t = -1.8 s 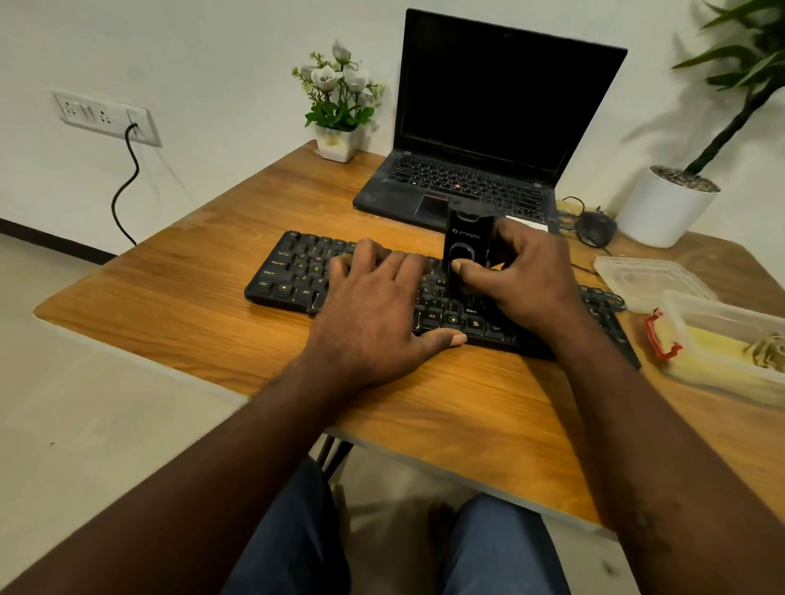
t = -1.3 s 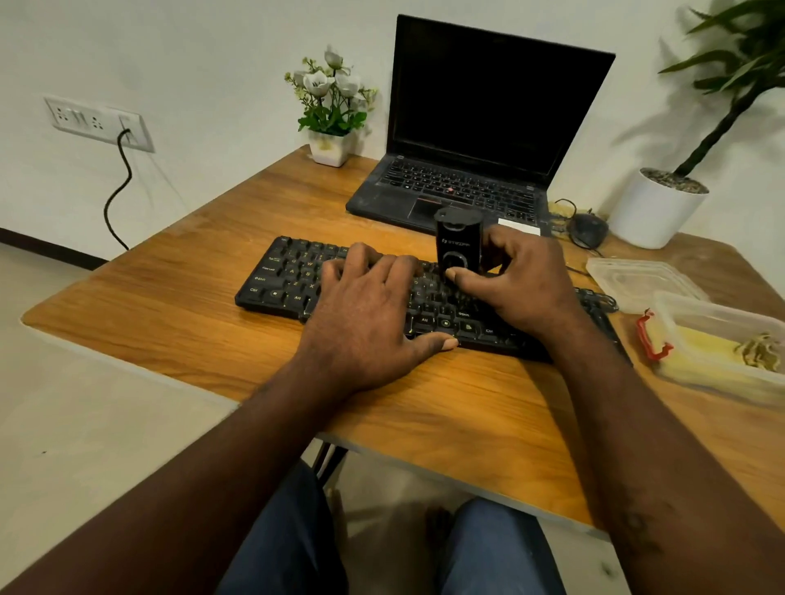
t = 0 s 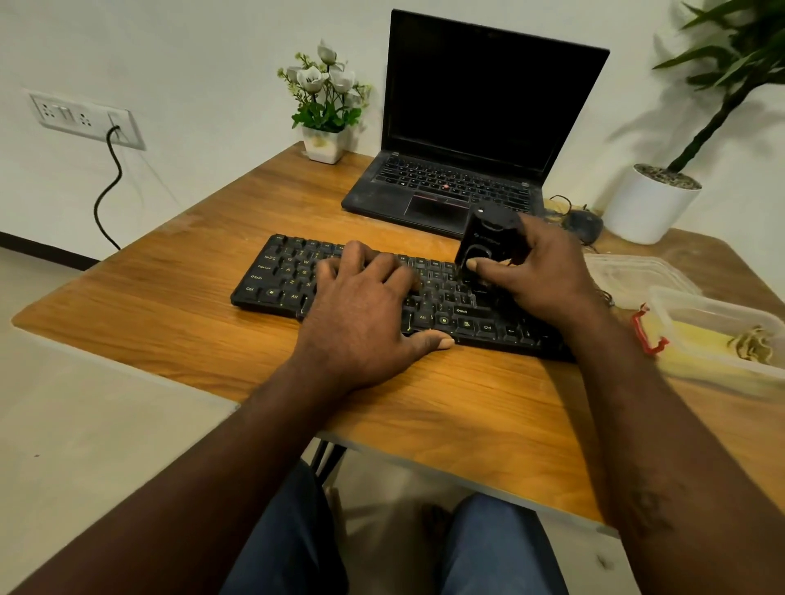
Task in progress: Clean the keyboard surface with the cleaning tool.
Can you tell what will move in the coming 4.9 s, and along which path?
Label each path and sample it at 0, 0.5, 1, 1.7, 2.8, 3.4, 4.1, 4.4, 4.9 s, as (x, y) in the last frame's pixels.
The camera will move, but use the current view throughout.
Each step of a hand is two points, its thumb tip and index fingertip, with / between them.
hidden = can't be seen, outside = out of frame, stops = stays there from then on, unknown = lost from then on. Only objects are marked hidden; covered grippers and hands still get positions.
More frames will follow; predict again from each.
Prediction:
black keyboard cleaning brush: (487, 243) (486, 257) (490, 262) (472, 248) (498, 225) (482, 226) (496, 229) (441, 220) (424, 225)
right hand: (473, 266)/(483, 222) (478, 287)/(477, 243) (489, 289)/(487, 245) (468, 275)/(473, 235) (486, 242)/(507, 213) (470, 239)/(496, 206) (486, 241)/(509, 209) (433, 233)/(455, 197) (418, 241)/(429, 202)

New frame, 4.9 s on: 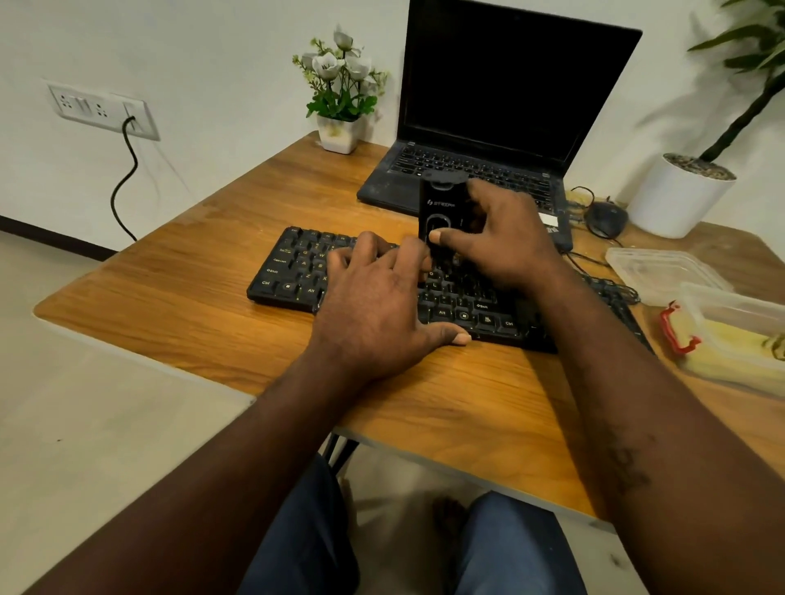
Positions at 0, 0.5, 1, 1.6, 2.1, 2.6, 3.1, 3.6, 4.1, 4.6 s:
black keyboard cleaning brush: (443, 217) (506, 237) (526, 247) (516, 252) (469, 256) (508, 251) (508, 247) (503, 244) (533, 231) (528, 263)
left hand: (477, 331)/(426, 265) (476, 328)/(428, 271) (476, 330)/(425, 271) (476, 328)/(424, 267) (475, 325)/(409, 261) (476, 323)/(420, 265) (476, 322)/(420, 266) (475, 322)/(419, 267) (476, 322)/(429, 262) (487, 323)/(443, 271)
right hand: (436, 233)/(448, 193) (499, 263)/(504, 215) (524, 273)/(519, 226) (515, 278)/(506, 237) (465, 282)/(468, 247) (505, 281)/(503, 243) (503, 270)/(504, 231) (502, 268)/(504, 228) (521, 250)/(537, 211) (521, 285)/(527, 247)

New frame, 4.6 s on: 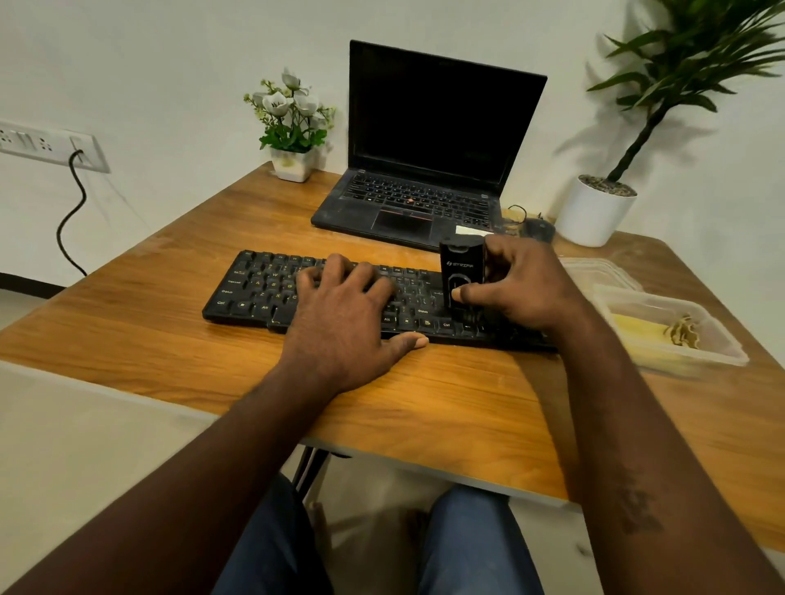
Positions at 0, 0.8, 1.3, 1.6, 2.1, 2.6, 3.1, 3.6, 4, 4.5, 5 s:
black keyboard cleaning brush: (462, 275) (475, 334) (447, 311) (518, 312) (535, 312) (385, 306) (524, 310) (446, 302) (451, 269) (434, 275) (534, 288)
left hand: (429, 330)/(391, 286) (435, 331)/(402, 290) (430, 333)/(398, 288) (434, 331)/(402, 286) (434, 332)/(401, 288) (351, 296)/(363, 251) (413, 318)/(415, 285) (435, 329)/(416, 291) (435, 327)/(414, 288) (432, 332)/(399, 284) (435, 335)/(409, 287)
right hand: (457, 294)/(461, 261) (480, 349)/(468, 314) (441, 334)/(444, 298) (508, 341)/(513, 301) (526, 339)/(533, 300) (382, 332)/(394, 292) (508, 332)/(531, 286) (449, 322)/(442, 278) (449, 288)/(451, 253) (432, 297)/(430, 253) (522, 310)/(539, 269)

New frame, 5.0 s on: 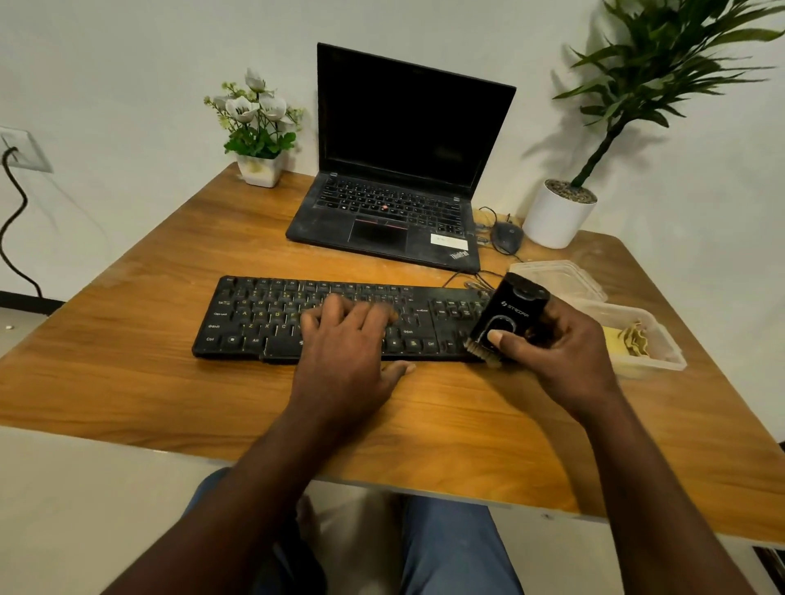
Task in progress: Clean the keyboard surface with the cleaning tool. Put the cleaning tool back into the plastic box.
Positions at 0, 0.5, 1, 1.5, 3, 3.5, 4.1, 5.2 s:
black keyboard cleaning brush: (507, 318) (516, 306) (473, 267) (469, 265) (493, 332) (492, 298) (490, 338) (449, 374)
left hand: (416, 361)/(391, 314) (440, 363)/(421, 323) (458, 358)/(434, 328) (458, 359)/(432, 330) (459, 363)/(435, 335) (461, 362)/(436, 335) (459, 363)/(433, 336) (324, 367)/(313, 363)
right hand: (497, 338)/(511, 300) (504, 319)/(522, 288) (467, 282)/(477, 249) (465, 285)/(471, 250) (492, 353)/(484, 311) (493, 316)/(495, 283) (497, 368)/(489, 335) (433, 391)/(453, 366)

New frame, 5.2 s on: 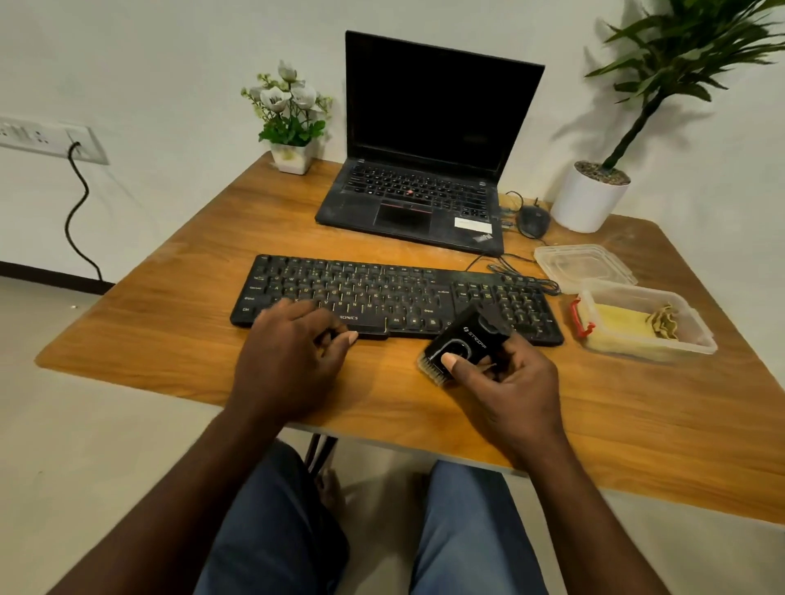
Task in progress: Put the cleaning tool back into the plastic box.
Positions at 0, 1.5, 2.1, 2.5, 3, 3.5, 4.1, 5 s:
black keyboard cleaning brush: (465, 343) (471, 353) (603, 391) (618, 394) (619, 389) (617, 389) stops
left hand: (348, 336)/(338, 332) (326, 344)/(304, 354) (555, 422)/(529, 362) (609, 421)/(584, 368) (622, 421)/(575, 366) (621, 418)/(578, 361) (625, 422)/(576, 369) (623, 421)/(576, 375)
right hand: (449, 360)/(469, 335) (458, 360)/(501, 310) (593, 385)/(648, 372) (601, 392)/(659, 380) (605, 388)/(648, 358) (606, 384)/(641, 356) (594, 394)/(637, 351) (590, 393)/(635, 352)

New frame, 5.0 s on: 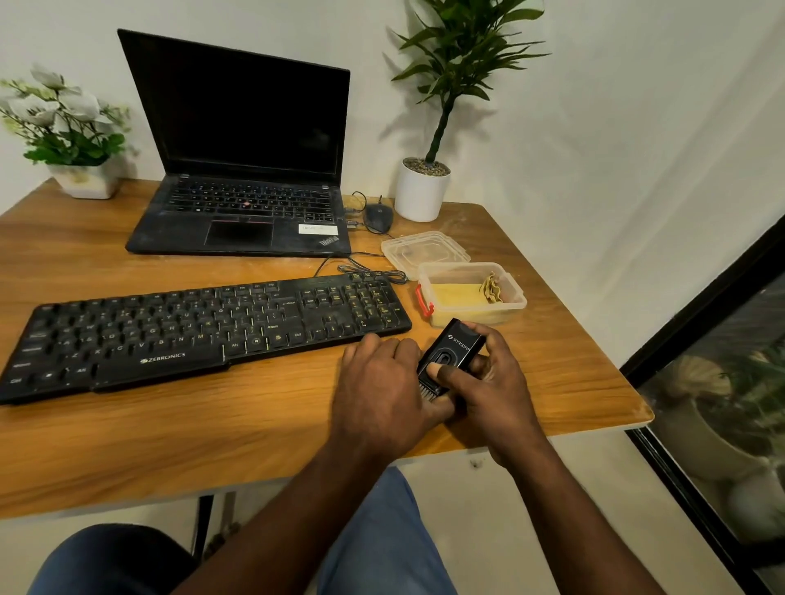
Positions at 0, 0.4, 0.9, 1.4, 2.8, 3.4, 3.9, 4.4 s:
black keyboard cleaning brush: (449, 357) (451, 346) (443, 355) (439, 359) (429, 364) stops
left hand: (459, 386)/(420, 354) (441, 362)/(427, 347) (424, 350)/(425, 337) (427, 346)/(427, 340) (422, 341)/(410, 320) stops
right hand: (433, 368)/(460, 322) (451, 352)/(450, 324) (455, 361)/(445, 318) (448, 365)/(433, 326) (441, 361)/(424, 335) (438, 368)/(426, 335) (442, 361)/(425, 336) (448, 369)/(427, 338)

